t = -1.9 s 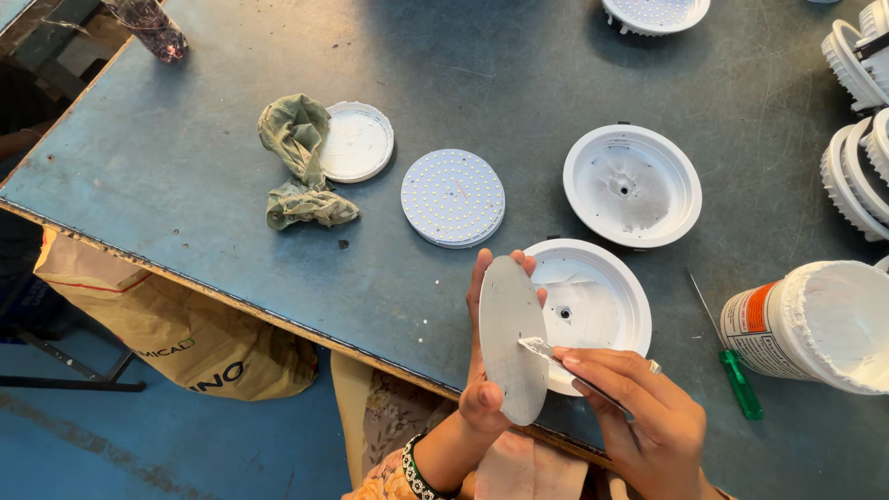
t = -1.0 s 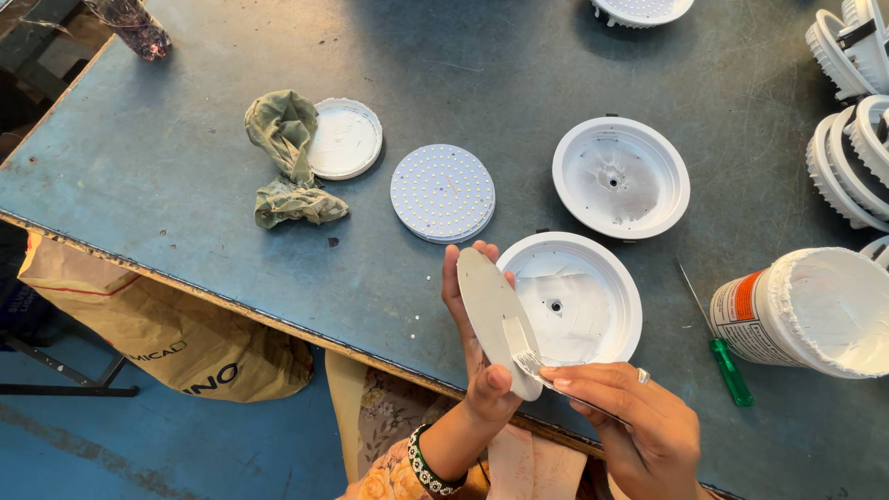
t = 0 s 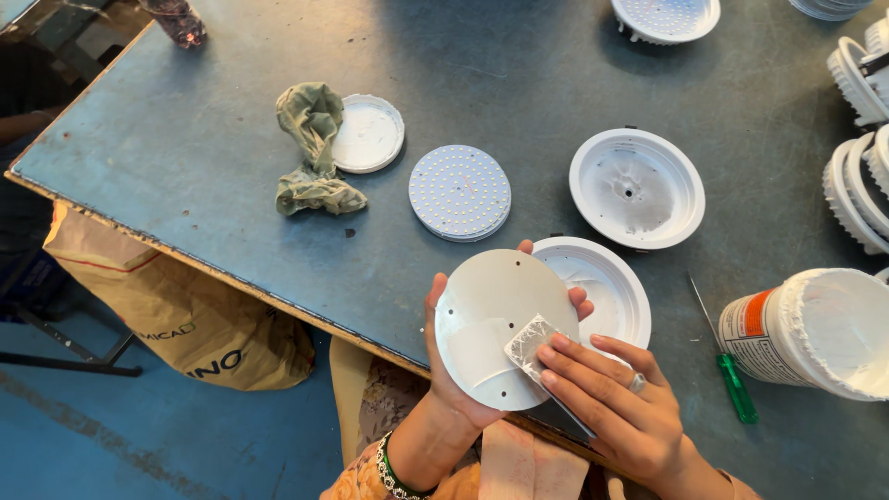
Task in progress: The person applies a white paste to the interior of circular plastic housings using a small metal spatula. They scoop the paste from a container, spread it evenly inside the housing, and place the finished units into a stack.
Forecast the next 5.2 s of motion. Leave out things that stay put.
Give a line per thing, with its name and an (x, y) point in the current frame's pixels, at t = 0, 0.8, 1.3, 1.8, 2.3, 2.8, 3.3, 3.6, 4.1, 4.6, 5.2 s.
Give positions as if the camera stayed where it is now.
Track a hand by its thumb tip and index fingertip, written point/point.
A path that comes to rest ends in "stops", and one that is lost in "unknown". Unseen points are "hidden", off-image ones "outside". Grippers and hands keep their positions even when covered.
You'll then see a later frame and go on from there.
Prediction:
round LED board with metal back: (506, 328) (464, 321) (486, 326) (497, 330) (505, 333) (485, 314) (500, 316) (493, 311) (487, 309) (480, 300) (473, 296)
small metal spatula: (545, 358) (537, 384) (545, 355) (542, 370) (539, 359) (564, 379) (548, 374) (567, 396) (546, 350) (545, 355) (553, 378)
left hand: (434, 274)/(528, 245) (390, 270)/(470, 245) (431, 276)/(513, 252) (446, 276)/(524, 254) (454, 276)/(535, 262) (425, 268)/(492, 242) (441, 268)/(505, 242) (427, 275)/(487, 235) (436, 321)/(444, 234) (432, 309)/(433, 233) (412, 295)/(430, 233)
right hand: (554, 405)/(548, 369) (575, 423)/(552, 403) (567, 387)/(558, 365) (571, 388)/(554, 377) (563, 390)/(545, 377) (598, 394)/(583, 386) (582, 395)/(566, 384) (604, 414)/(588, 404) (569, 365)/(554, 341) (572, 376)/(557, 348) (581, 401)/(572, 376)

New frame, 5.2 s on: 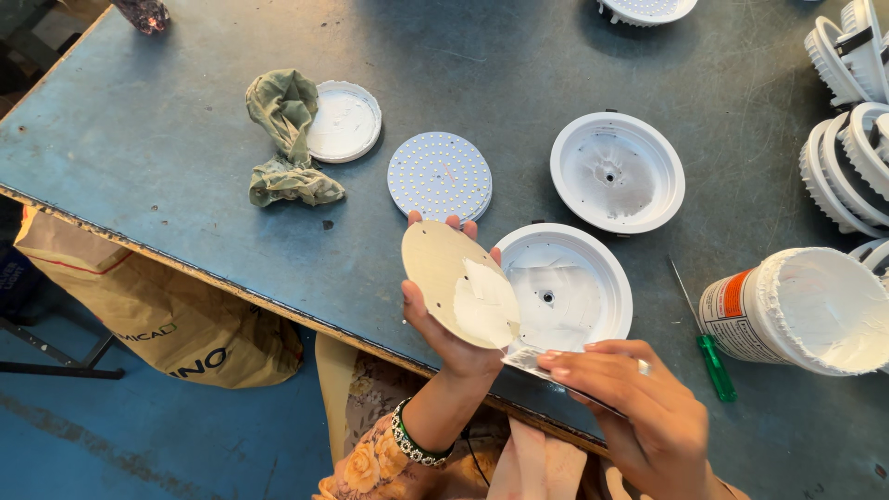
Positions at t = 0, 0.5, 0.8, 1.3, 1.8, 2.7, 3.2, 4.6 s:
round LED board with metal back: (460, 285) (473, 287) (503, 304) (519, 325) (524, 331) (524, 325) (519, 322) (475, 306)
small metal spatula: (542, 367) (543, 369) (567, 319) (580, 295) (579, 294) (551, 321) (537, 333) (527, 360)
left hand: (397, 284)/(416, 220) (400, 270)/(440, 216) (438, 280)/(506, 218) (468, 317)/(524, 237) (488, 348)/(536, 247) (504, 322)/(513, 251) (492, 310)/(506, 251) (418, 251)/(507, 234)
right hand: (569, 389)/(560, 365) (579, 390)/(568, 373) (603, 347)/(594, 319) (590, 312)/(588, 287) (585, 304)/(591, 281) (556, 330)/(556, 308) (544, 350)/(543, 324) (552, 387)/(534, 370)

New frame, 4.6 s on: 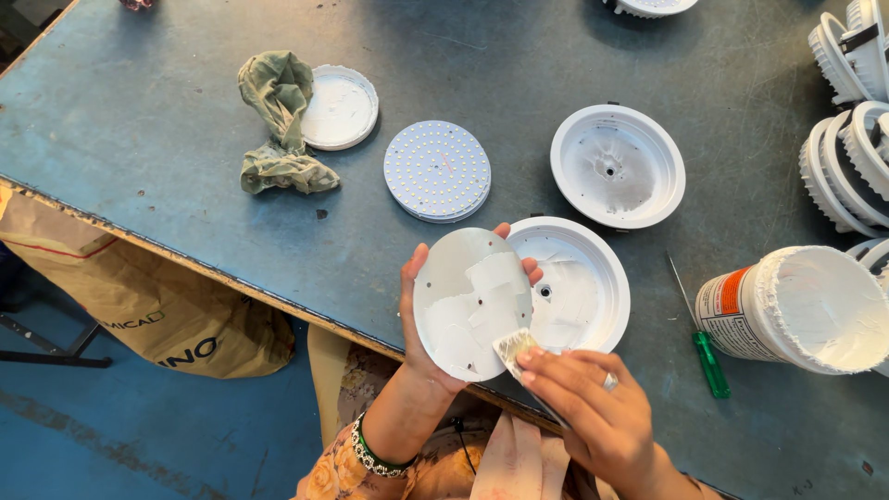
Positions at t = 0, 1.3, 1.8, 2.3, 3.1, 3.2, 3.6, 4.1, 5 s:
round LED board with metal back: (472, 304) (473, 313) (474, 308) (458, 284) (430, 269) (430, 271) (483, 299) (599, 309) (605, 323)
small metal spatula: (525, 360) (518, 327) (521, 335) outside (797, 323) (808, 331) outside (841, 347) (888, 417)
left hand: (415, 248)/(506, 231) (416, 259)/(511, 240) (419, 255)/(504, 238) (377, 237)/(480, 211) (424, 204)/(462, 227) (422, 211)/(453, 228) (480, 226)/(528, 237) (547, 244)/(621, 236) (540, 260)/(634, 246)
right hand: (550, 386)/(532, 369) (548, 354)/(525, 337) (557, 360)/(534, 346) outside (807, 332)/(777, 326) (811, 334)/(784, 328) outside outside/(874, 348) outside

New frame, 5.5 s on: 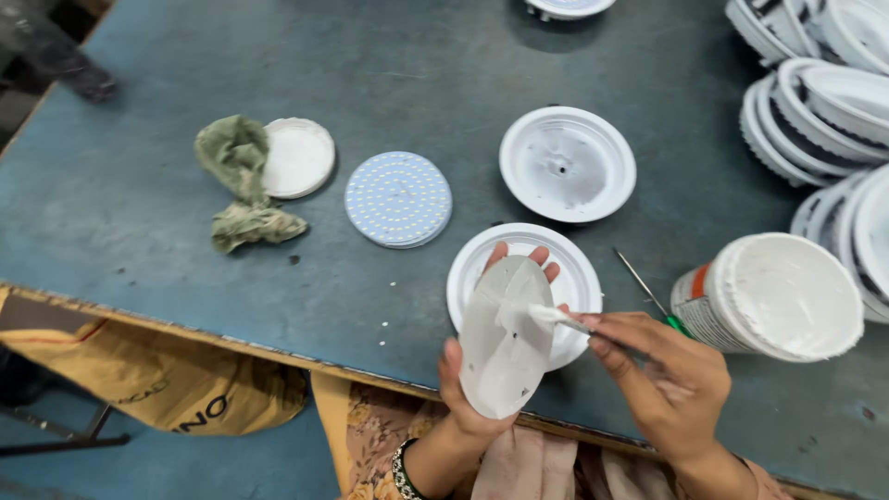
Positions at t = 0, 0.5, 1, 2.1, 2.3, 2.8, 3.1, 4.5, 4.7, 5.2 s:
round LED board with metal back: (506, 336) (476, 337) (473, 324) (458, 327) (447, 325) (434, 325) (438, 330) (429, 319) (430, 322) (424, 324)
small metal spatula: (569, 322) (518, 305) (510, 309) (456, 309) (444, 324) (435, 327) (459, 292) (418, 328) (433, 313) (409, 310)
left hand: (444, 339)/(505, 246) (463, 386)/(468, 246) (477, 367)/(447, 244) (422, 340)/(445, 243) (407, 336)/(432, 244) (390, 336)/(422, 243) (402, 353)/(428, 245) (382, 325)/(414, 247) (381, 325)/(413, 245) (373, 327)/(409, 243)
right hand: (598, 342)/(598, 318) (540, 322)/(540, 295) (528, 326)/(529, 298) (489, 335)/(473, 306) (476, 354)/(462, 327) (474, 346)/(453, 318) (479, 308)/(472, 280) (446, 360)/(430, 333) (464, 335)/(449, 314) (446, 336)/(425, 312)

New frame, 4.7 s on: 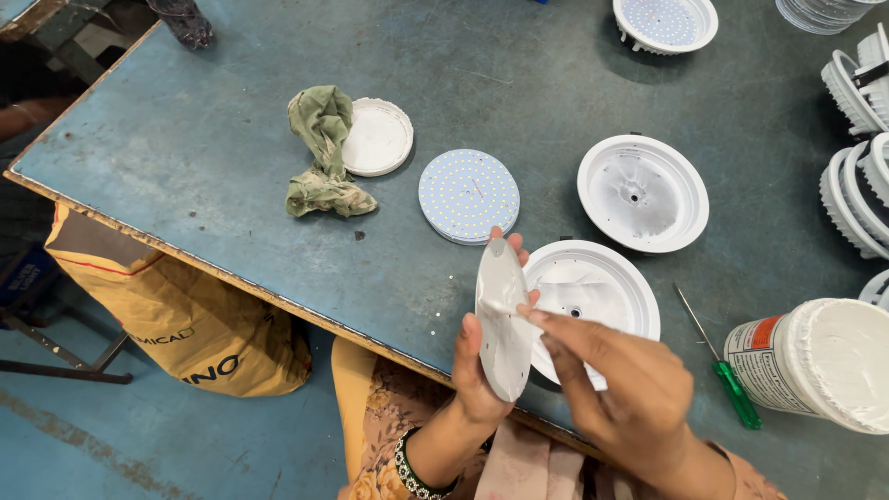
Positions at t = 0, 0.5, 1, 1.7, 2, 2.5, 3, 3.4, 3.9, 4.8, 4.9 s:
round LED board with metal back: (503, 319) (498, 321) (492, 316) (480, 312) (479, 305) (501, 317) (501, 317) (503, 320) (502, 317) (574, 319) (574, 319)
small metal spatula: (520, 311) (498, 304) (491, 324) (491, 368) (542, 375) (551, 287) (596, 284) (548, 284) (562, 364) (699, 378) (688, 380)
left hand: (463, 314)/(491, 240) (455, 314)/(487, 238) (435, 303)/(480, 238) (425, 291)/(464, 231) (412, 278)/(482, 226) (440, 288)/(523, 238) (435, 275)/(526, 241) (448, 274)/(536, 247) (450, 269)/(533, 247) (523, 297)/(493, 257) (529, 287)/(506, 242)
right hand: (546, 339)/(540, 315) (528, 337)/(519, 309) (521, 360)/(511, 332) (516, 405)/(511, 383) (573, 410)/(552, 377) (570, 314)/(561, 287) (618, 305)/(621, 285) (584, 315)/(562, 294) (617, 385)/(598, 363) (726, 387)/(709, 371) (714, 385)/(702, 367)

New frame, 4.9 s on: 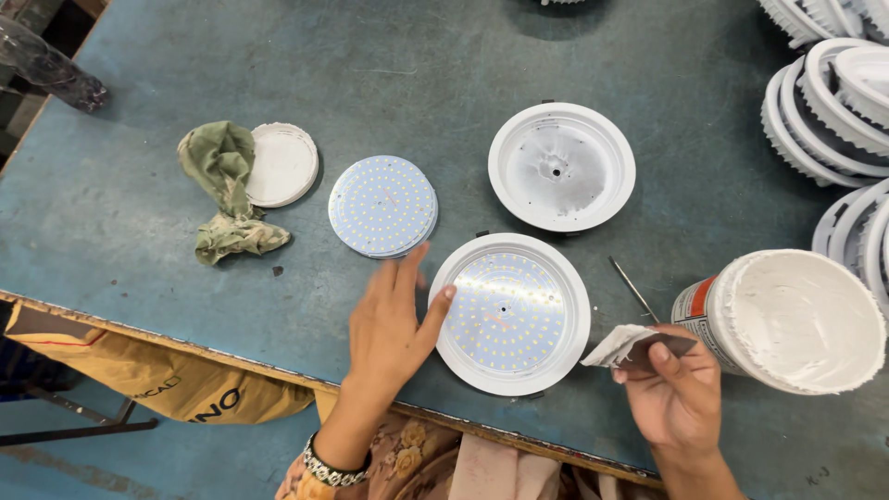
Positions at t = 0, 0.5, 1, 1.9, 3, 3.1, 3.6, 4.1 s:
round LED board with metal back: (504, 311) (504, 311) (443, 221) outside outside hidden hidden hidden
small metal spatula: (638, 349) (627, 351) (630, 356) hidden (508, 328) (491, 313) (487, 311) (492, 370)
white circular plastic housing: (508, 314) (508, 314) (443, 221) outside outside outside hidden hidden
white circular plastic housing: (561, 167) (561, 167) (561, 167) (561, 167) (505, 350) stops
left hand: (450, 289)/(424, 245) (486, 325)/(469, 271) (373, 221)/(369, 199) outside (471, 278)/(474, 263) (466, 277)/(472, 270) stops
right hand: (663, 350)/(650, 333) (650, 352)/(639, 334) (648, 355)/(649, 332) (635, 321)/(624, 309) (546, 352)/(519, 327) (521, 342)/(489, 317) (504, 364)/(482, 326) (507, 429)/(487, 386)

